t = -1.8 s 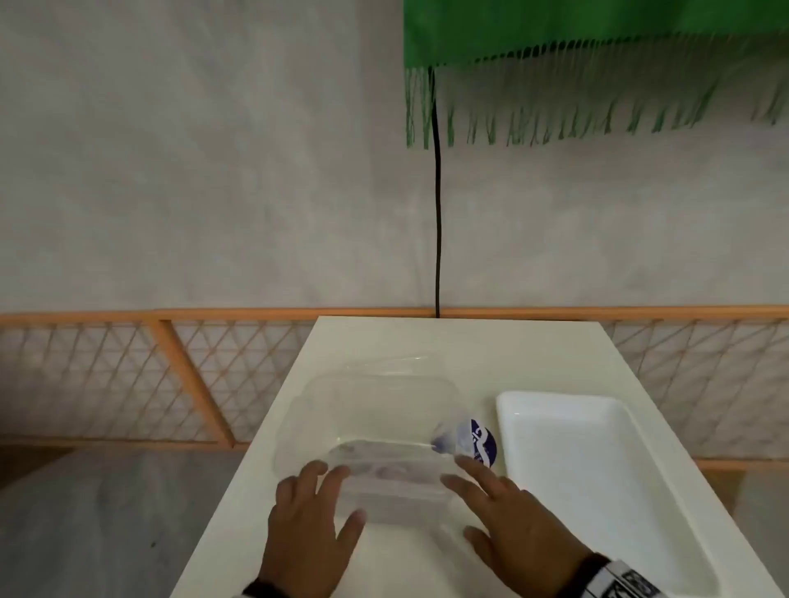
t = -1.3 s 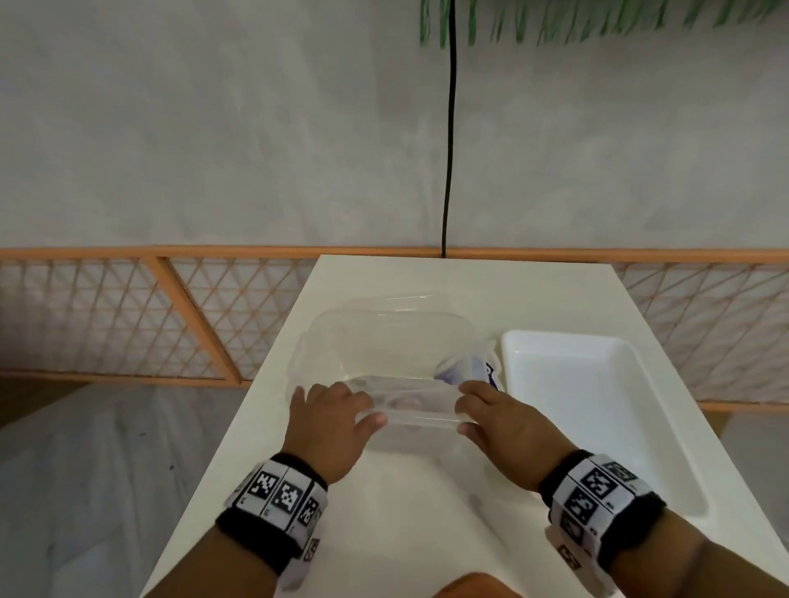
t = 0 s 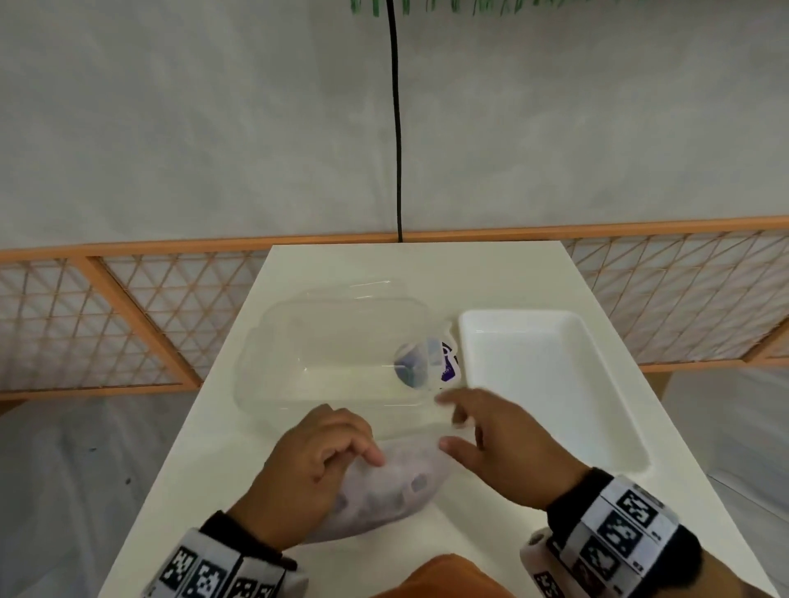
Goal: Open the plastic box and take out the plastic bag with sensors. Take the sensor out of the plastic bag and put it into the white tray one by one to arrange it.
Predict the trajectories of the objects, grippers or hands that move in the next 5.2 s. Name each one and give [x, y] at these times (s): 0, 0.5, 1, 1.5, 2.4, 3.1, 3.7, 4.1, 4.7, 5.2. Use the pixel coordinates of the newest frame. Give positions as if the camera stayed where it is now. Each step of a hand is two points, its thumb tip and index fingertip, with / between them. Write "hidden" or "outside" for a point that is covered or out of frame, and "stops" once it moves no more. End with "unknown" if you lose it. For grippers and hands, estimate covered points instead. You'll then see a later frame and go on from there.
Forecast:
translucent plastic bag of sensors: [382, 485] [410, 487] [409, 489] [414, 480] [445, 486] [421, 480] [431, 483] [452, 482] [448, 485] [457, 483]
white tray: [549, 388] [549, 388] [549, 388] [549, 388] [589, 449] [572, 469] [574, 470] [574, 470] [570, 469] [572, 463]
left hand: [352, 443]/[374, 464] [394, 476]/[402, 452] [440, 441]/[440, 430] [361, 455]/[354, 467] [406, 463]/[413, 453] [394, 465]/[386, 422] [399, 491]/[403, 467] [442, 488]/[434, 479] [433, 471]/[420, 471] [445, 444]/[435, 447]
right hand: [439, 441]/[429, 406] [446, 444]/[434, 428] [440, 436]/[443, 419] [489, 437]/[486, 439] [589, 594]/[588, 572] [542, 590]/[523, 569] [483, 505]/[472, 484] [532, 534]/[520, 486] [589, 587]/[549, 553] [577, 583]/[541, 533]

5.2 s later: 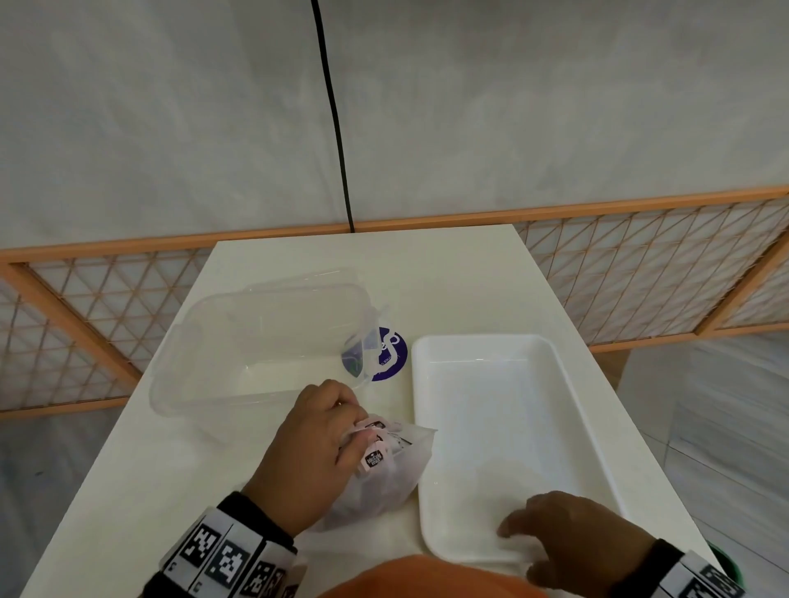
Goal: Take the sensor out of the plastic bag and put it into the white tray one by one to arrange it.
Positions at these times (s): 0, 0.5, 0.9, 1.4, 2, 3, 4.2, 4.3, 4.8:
bunch of pink sensors: [367, 441] [389, 371] [379, 355] [372, 367] [366, 366] [347, 387] [324, 373] [328, 376] [329, 386]
pink tagged sensor: hidden hidden hidden hidden hidden [432, 426] [440, 360] [439, 362] [429, 359]
left hand: [371, 432]/[365, 436] [389, 345]/[391, 348] [387, 370]/[393, 344] [385, 373]/[384, 350] [368, 354]/[381, 350] [342, 375]/[348, 379] [318, 364]/[327, 362] [320, 367]/[329, 366] [324, 375]/[330, 373]
right hand: [515, 563]/[482, 515] [390, 373]/[395, 359] [392, 360]/[403, 354] [395, 363]/[397, 340] [376, 390]/[396, 380] [436, 424]/[423, 414] [446, 356]/[457, 367] [450, 360]/[456, 368] [438, 351]/[443, 360]

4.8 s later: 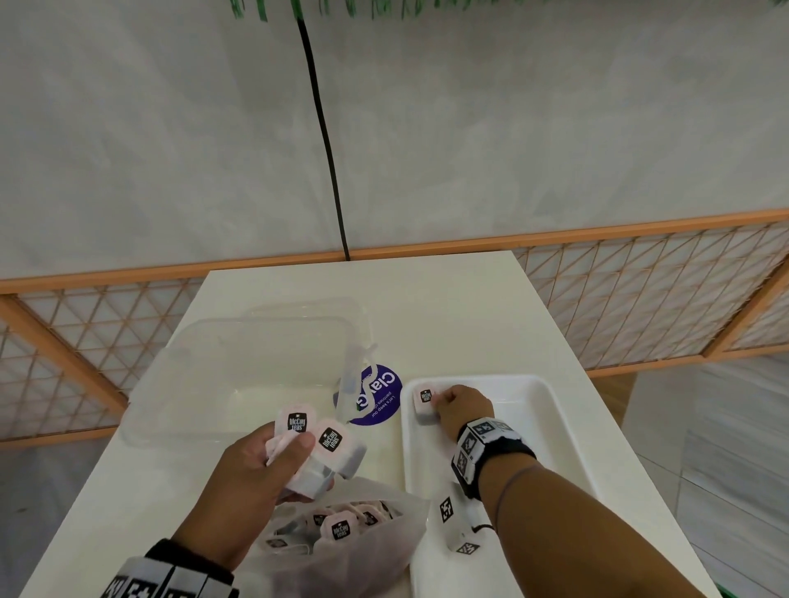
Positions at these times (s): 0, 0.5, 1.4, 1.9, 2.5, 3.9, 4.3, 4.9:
bunch of pink sensors: [313, 446] [338, 439] [315, 450] [313, 452] [338, 446] [321, 449] [325, 449] hidden
pink tagged sensor: hidden [366, 441] [433, 411] [426, 410] hidden [425, 404] stops
pink tagged sensor: hidden hidden hidden hidden [354, 467] [427, 423] [425, 431] [425, 431]
pink tagged sensor: hidden hidden hidden hidden hidden [330, 432] [336, 429] [432, 395]
left hand: [307, 435]/[315, 431] [341, 427]/[349, 423] [322, 437]/[328, 436] [322, 438]/[325, 435] [351, 427]/[356, 425] [315, 428]/[328, 442] [319, 426]/[330, 442] [337, 432]/[344, 426]
right hand: [434, 393]/[440, 401] [365, 449]/[374, 436] [442, 410]/[444, 416] [434, 408]/[444, 408] [347, 471]/[362, 453] [429, 417]/[443, 414] [416, 396]/[430, 406] [440, 392]/[435, 403]

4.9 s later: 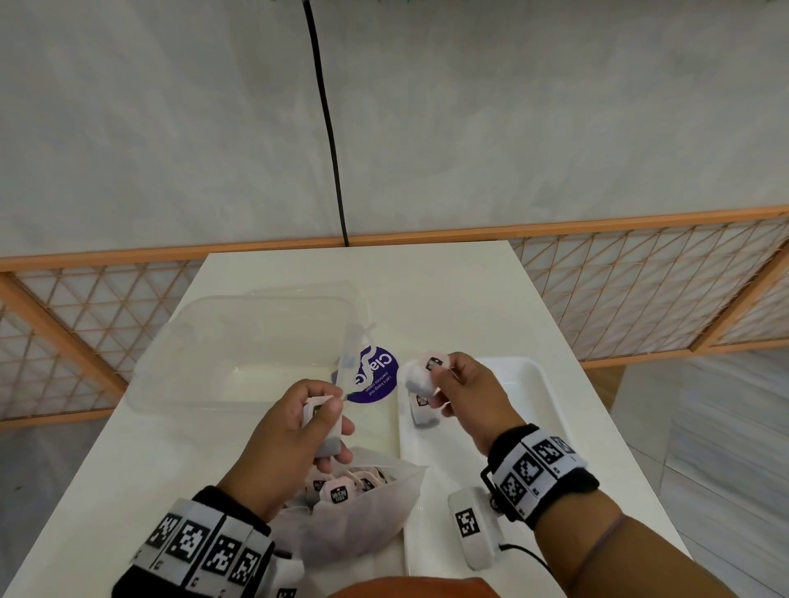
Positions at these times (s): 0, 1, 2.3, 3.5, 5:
pink tagged sensor: [428, 371] [424, 413] stops
pink tagged sensor: [324, 425] [329, 423] [426, 431] hidden [427, 423]
bunch of pink sensors: hidden hidden hidden [330, 456] [331, 430]
pink tagged sensor: hidden hidden hidden [344, 450] [432, 450]
left hand: [337, 400]/[344, 396] [337, 430]/[342, 392] [325, 474]/[339, 474] [349, 440]/[328, 439] [341, 422]/[348, 407]
right hand: [435, 369]/[431, 379] [419, 384]/[434, 400] [430, 421]/[452, 429] [362, 419]/[366, 402] [438, 436]/[446, 442]

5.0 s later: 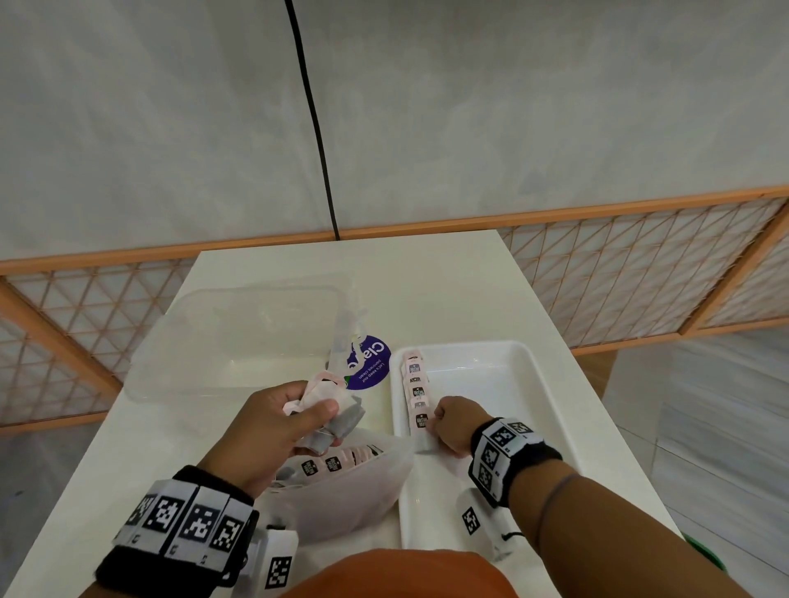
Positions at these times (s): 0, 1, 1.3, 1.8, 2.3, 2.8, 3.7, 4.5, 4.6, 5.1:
bunch of pink sensors: [324, 411] [348, 412] [347, 413] [335, 411] [334, 412] [341, 415] [343, 412] [335, 465] [335, 467] [336, 437]
pink tagged sensor: hidden hidden hidden [395, 389] [428, 443] stops
pink tagged sensor: hidden hidden hidden hidden hidden hidden [402, 421] [422, 451] [424, 453] [426, 456]
left hand: [333, 402]/[340, 388] [354, 407]/[359, 398] [357, 414]/[359, 399] [345, 401]/[345, 393] [343, 400]/[342, 394] [354, 409]/[353, 399] [367, 405]/[363, 399] [341, 467]/[342, 463] [346, 468]/[345, 464] [344, 432]/[353, 434]
right hand: [430, 417]/[438, 423] [372, 409]/[387, 411] [366, 403]/[390, 411] [393, 386]/[422, 388] [429, 439]/[439, 452] [398, 387]/[406, 402] [404, 422]/[398, 418] [425, 444]/[439, 457] [430, 446]/[440, 455] [431, 448]/[443, 441]

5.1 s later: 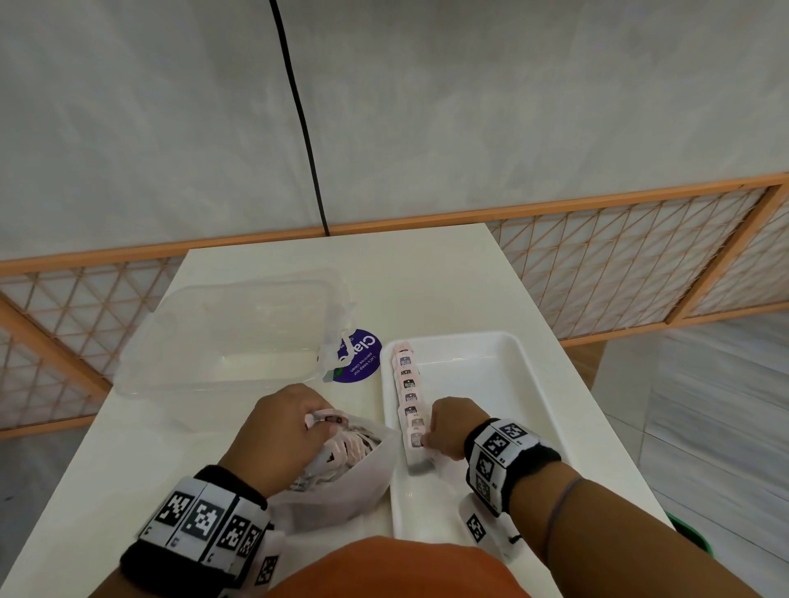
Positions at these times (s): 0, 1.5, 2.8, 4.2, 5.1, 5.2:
translucent plastic bag of sensors: [341, 478] [341, 478] [341, 478] [344, 476] [338, 495] [338, 495]
pink tagged sensor: hidden [331, 426] [424, 475] [423, 482] stops
bunch of pink sensors: hidden hidden hidden [338, 450] [333, 415] [328, 413]
left hand: [336, 422]/[344, 423] [347, 426]/[343, 390] [353, 424]/[350, 425] [347, 452]/[334, 449] [351, 401]/[348, 377] [342, 403]/[350, 375]
right hand: [422, 436]/[434, 429] [422, 450]/[423, 439] [430, 475]/[443, 481] [384, 445]/[377, 444] [333, 417]/[346, 402] [326, 429]/[338, 406]

